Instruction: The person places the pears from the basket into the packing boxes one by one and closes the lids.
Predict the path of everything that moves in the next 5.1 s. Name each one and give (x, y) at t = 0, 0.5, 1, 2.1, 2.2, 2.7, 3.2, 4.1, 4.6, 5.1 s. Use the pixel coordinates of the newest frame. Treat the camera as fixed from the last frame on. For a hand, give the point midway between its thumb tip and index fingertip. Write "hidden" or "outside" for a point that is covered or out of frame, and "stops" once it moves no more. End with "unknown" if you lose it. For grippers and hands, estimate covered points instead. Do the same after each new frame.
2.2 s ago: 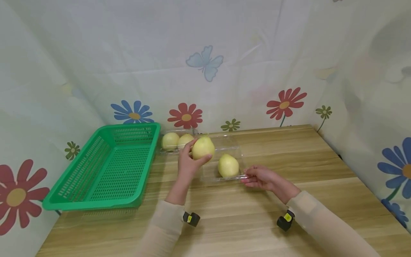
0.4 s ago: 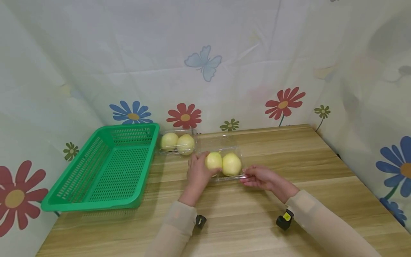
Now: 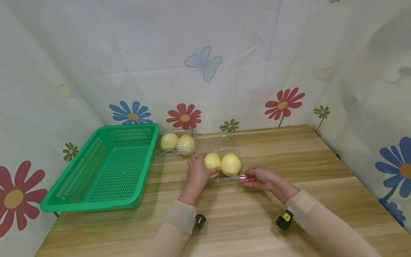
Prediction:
left hand: (210, 161) (209, 164) (207, 158) (188, 161) (187, 163) (191, 176) (197, 175) stops
right hand: (237, 172) (237, 171) (238, 171) (244, 169) (247, 169) (251, 152) (245, 138) (234, 144) (234, 142) (233, 139)

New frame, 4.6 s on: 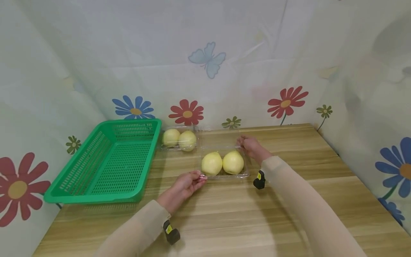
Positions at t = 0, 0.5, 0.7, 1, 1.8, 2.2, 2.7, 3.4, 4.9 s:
right hand: (235, 139) (234, 137) (235, 133) (236, 134) (239, 145) (242, 151) (243, 153) (242, 152) (241, 171)

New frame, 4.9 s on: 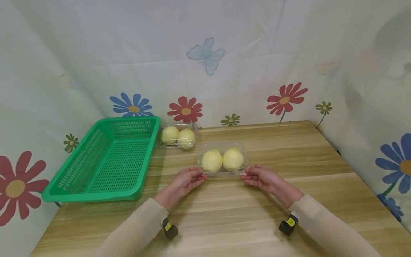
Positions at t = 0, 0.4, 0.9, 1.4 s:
left hand: (199, 169) (193, 174) (187, 179) (190, 184)
right hand: (240, 169) (240, 169) (239, 167) (237, 161)

